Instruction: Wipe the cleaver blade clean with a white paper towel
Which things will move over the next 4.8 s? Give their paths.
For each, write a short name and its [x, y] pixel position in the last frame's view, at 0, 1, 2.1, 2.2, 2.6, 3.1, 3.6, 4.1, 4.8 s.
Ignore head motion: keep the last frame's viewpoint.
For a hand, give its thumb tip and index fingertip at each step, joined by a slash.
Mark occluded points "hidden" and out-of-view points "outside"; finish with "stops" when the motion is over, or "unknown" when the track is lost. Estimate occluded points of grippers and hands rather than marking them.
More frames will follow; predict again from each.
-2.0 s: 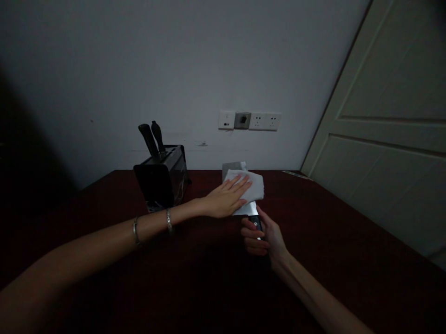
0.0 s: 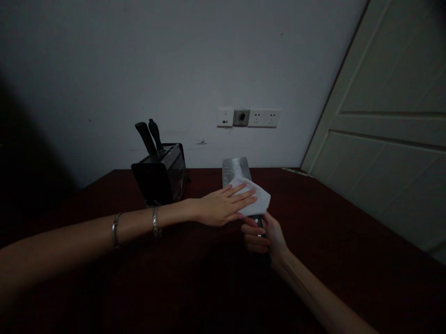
white paper towel: [249, 197] [237, 177] [244, 186] [248, 195] [233, 173] [240, 179] [240, 182] [231, 166] [246, 189]
left hand: [244, 218]/[257, 199] [234, 191]/[243, 179] [240, 203]/[251, 186] [243, 216]/[256, 197] [232, 187]/[239, 172] [237, 195]/[246, 180] [238, 200]/[248, 183] [231, 179]/[236, 164] [243, 205]/[254, 190]

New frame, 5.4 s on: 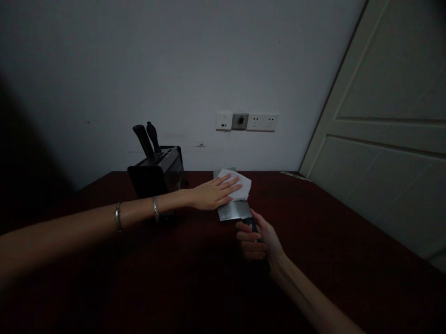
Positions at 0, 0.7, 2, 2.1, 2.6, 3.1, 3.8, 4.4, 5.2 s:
white paper towel: [234, 185] [229, 199] [226, 205] [226, 204] [220, 174] [222, 179] [226, 187] [223, 173] [209, 162]
left hand: [231, 199]/[241, 185] [230, 221]/[247, 206] [229, 227]/[246, 218] [228, 227]/[246, 220] [222, 189]/[236, 177] unknown

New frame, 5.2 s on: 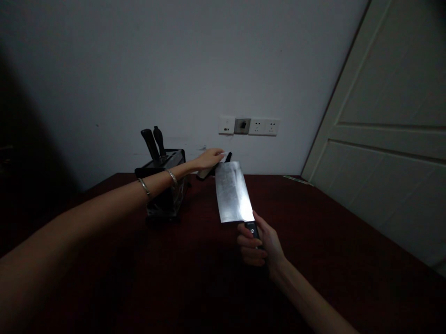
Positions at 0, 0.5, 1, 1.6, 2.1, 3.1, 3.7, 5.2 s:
steel cleaver with black handle: [238, 204] [246, 198] [242, 199] [236, 201] [239, 190] [237, 187] [236, 185] [229, 184]
white paper towel: [213, 165] [215, 172] [222, 231] [215, 235] [216, 242] [207, 260] stops
left hand: [224, 155]/[226, 159] [216, 170]/[219, 167] [237, 248]/[238, 222] [237, 249]/[235, 223] [228, 238]/[239, 232] [221, 214]/[229, 213] [227, 207]/[233, 209] [229, 196]/[238, 203]
right hand: [250, 214]/[255, 236] [257, 208]/[260, 230] [254, 208]/[255, 231] [247, 207]/[241, 227] [246, 195]/[239, 210] [240, 191]/[232, 204] [238, 191]/[226, 203] [235, 193]/[221, 205]

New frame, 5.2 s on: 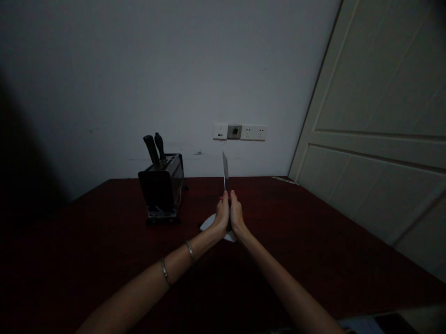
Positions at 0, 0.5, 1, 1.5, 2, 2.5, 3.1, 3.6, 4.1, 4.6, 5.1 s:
steel cleaver with black handle: [226, 184] [225, 181] [223, 177] [220, 184] [214, 195] [216, 204] [215, 206] stops
white paper towel: [217, 226] [217, 226] [222, 228] [216, 223] [234, 186] [219, 171] [215, 178] [204, 182] [207, 184] [216, 180] [219, 181]
left hand: [227, 194]/[235, 200] [222, 186]/[229, 201] [217, 181]/[223, 198] [213, 186]/[218, 200] [208, 198]/[209, 212] [208, 209]/[209, 223] stops
right hand: [232, 191]/[220, 202] [236, 195]/[225, 205] [220, 245]/[213, 227] [219, 236]/[215, 229] [244, 194]/[241, 191] [226, 178]/[223, 175] [220, 187]/[215, 184] [214, 202]/[207, 201] [218, 205]/[212, 202] [223, 191]/[218, 190] [229, 191]/[223, 189]

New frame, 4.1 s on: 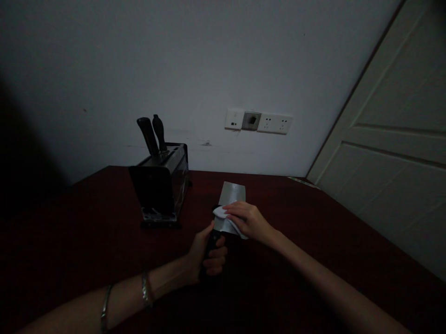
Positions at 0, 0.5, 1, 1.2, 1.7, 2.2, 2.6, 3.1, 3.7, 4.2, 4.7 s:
steel cleaver with black handle: [226, 222] [229, 220] [229, 221] [228, 220] [228, 216] [233, 227] [233, 226] [228, 219] [233, 226] [235, 232] [234, 227]
white paper towel: [230, 218] [238, 199] [242, 197] [243, 192] [239, 225] [244, 202] [243, 202] [237, 224] [244, 192] [242, 198] [243, 188]
left hand: [216, 222]/[218, 244] [217, 222]/[218, 246] [218, 222]/[218, 246] [218, 222]/[218, 246] [217, 220]/[219, 245] [223, 228]/[221, 254] [221, 227]/[221, 256] [217, 224]/[218, 250] [218, 228]/[221, 259] [222, 232]/[223, 264] [221, 228]/[222, 260]
right hand: [229, 216]/[222, 212] [237, 197]/[229, 195] [244, 196]/[236, 193] [244, 190]/[239, 187] [241, 224]/[230, 221] [244, 201]/[237, 199] [245, 201]/[237, 196] [239, 224]/[231, 219] [246, 196]/[237, 196] [243, 196]/[234, 197] [238, 195]/[227, 182]

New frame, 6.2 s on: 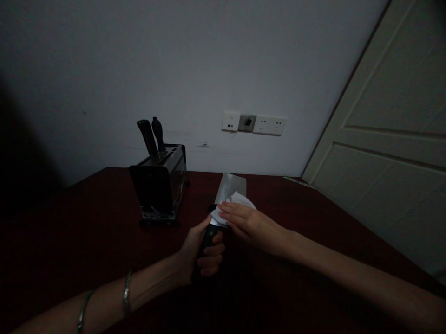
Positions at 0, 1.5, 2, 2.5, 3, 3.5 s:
white paper towel: [233, 207] [233, 198] [236, 196] [240, 204] [249, 179] [247, 176]
right hand: [231, 228]/[217, 215] [239, 210]/[220, 217] [244, 204]/[225, 208] [256, 212]/[230, 217] [264, 186]/[241, 189] [254, 183]/[239, 185]

